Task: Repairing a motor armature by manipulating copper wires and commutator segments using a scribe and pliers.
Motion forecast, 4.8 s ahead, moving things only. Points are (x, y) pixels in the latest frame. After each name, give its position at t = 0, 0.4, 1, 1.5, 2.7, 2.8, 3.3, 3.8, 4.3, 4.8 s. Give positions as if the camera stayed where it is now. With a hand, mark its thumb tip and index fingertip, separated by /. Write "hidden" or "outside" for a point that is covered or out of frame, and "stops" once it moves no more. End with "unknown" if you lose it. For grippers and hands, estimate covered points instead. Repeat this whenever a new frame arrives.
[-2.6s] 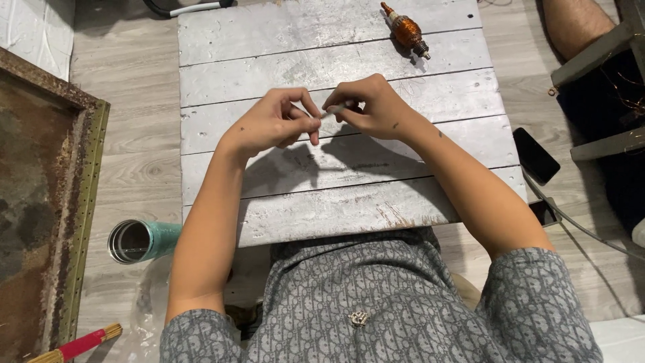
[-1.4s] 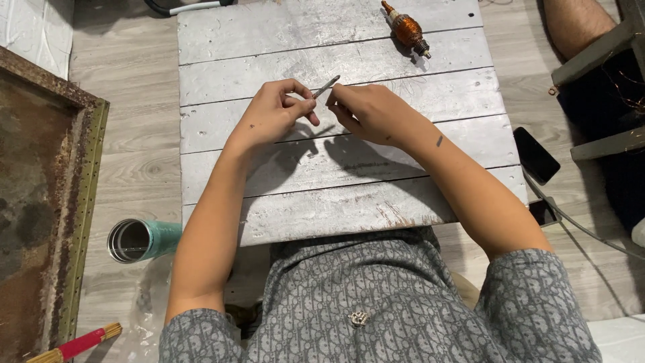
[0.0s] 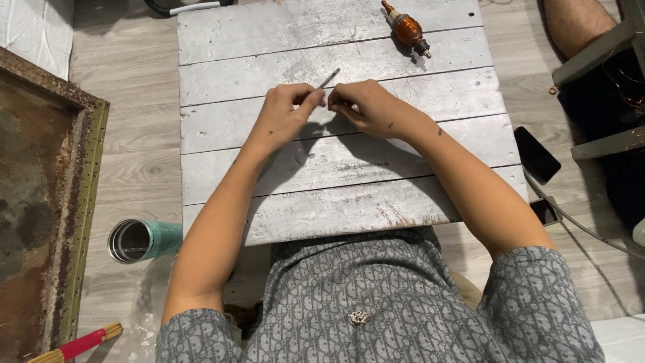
metal scribe wrapped with copper wire: (314, 93) (284, 73) (210, 64) (174, 63) (317, 109) (319, 111) (326, 126) (321, 108) (316, 115) (329, 139)
left hand: (315, 91)/(321, 102) (291, 73)/(299, 90) (191, 44)/(212, 64) (143, 44)/(166, 58) (320, 118)/(322, 117) (321, 121)/(321, 119) (331, 129)/(329, 133) (317, 108)/(327, 120) (315, 114)/(316, 130) (327, 136)/(331, 156)
right hand: (339, 105)/(333, 104) (355, 73)/(346, 26) (353, 76)/(346, 58) (385, 51)/(375, 53) (333, 103)/(325, 108) (334, 105)/(328, 112) (345, 104)/(341, 109) (344, 112)/(333, 115) (344, 113)/(332, 117) (350, 103)/(332, 106)

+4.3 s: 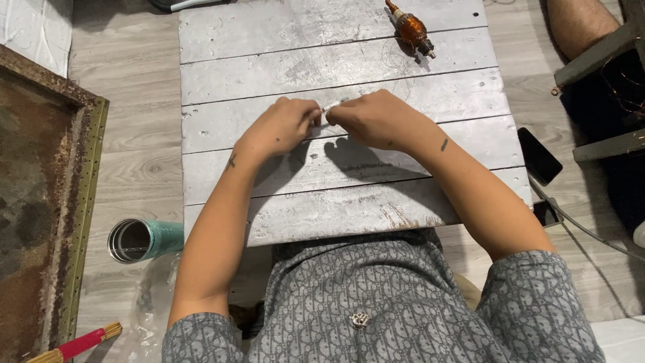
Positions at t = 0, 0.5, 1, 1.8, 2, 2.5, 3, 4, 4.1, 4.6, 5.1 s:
metal scribe wrapped with copper wire: (316, 114) (330, 139) (308, 98) (314, 118) (309, 110) (328, 140) (327, 140) (304, 104) (304, 104) (309, 100) (308, 107)
left hand: (316, 113)/(317, 129) (328, 135)/(331, 156) (306, 99)/(311, 121) (314, 115)/(315, 137) (309, 108)/(315, 128) (328, 138)/(327, 160) (327, 145)/(327, 159) (309, 114)/(309, 107) (308, 112)/(308, 105) (311, 106)/(311, 108) (317, 104)/(318, 112)
right hand: (345, 112)/(333, 117) (351, 102)/(333, 105) (343, 122)/(330, 125) (340, 122)/(333, 126) (340, 122)/(327, 124) (343, 110)/(327, 116) (339, 117)/(325, 125) (333, 108)/(329, 105) (333, 107)/(330, 103) stops

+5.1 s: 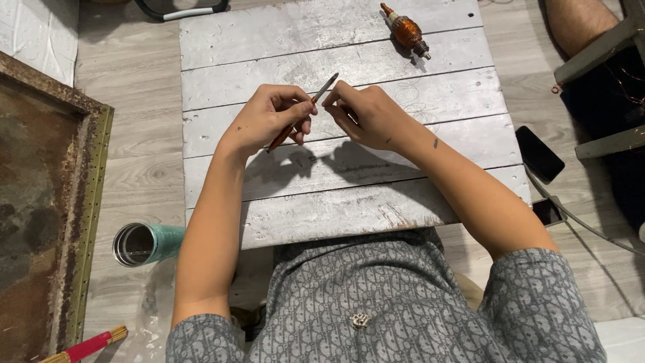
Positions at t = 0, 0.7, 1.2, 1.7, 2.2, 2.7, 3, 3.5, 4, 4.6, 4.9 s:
metal scribe wrapped with copper wire: (304, 110) (306, 110) (309, 110) (311, 109) (329, 141) (319, 119) (311, 114) (310, 116) (319, 128) (322, 132) (315, 114)
left hand: (313, 106)/(315, 114) (314, 103)/(318, 112) (316, 100)/(322, 112) (314, 97)/(321, 114) (331, 137)/(328, 158) (318, 116)/(320, 138) (309, 109)/(308, 132) (311, 108)/(309, 131) (323, 126)/(318, 146) (324, 125)/(324, 146) (317, 106)/(319, 124)
right hand: (333, 106)/(329, 103) (333, 106)/(329, 104) (335, 101)/(331, 100) (333, 101)/(329, 100) (339, 110)/(338, 111) (342, 125)/(336, 124) (341, 123)/(333, 121) (340, 119)/(334, 122) (339, 123)/(336, 123) (342, 123)/(334, 122) (345, 114)/(336, 109)

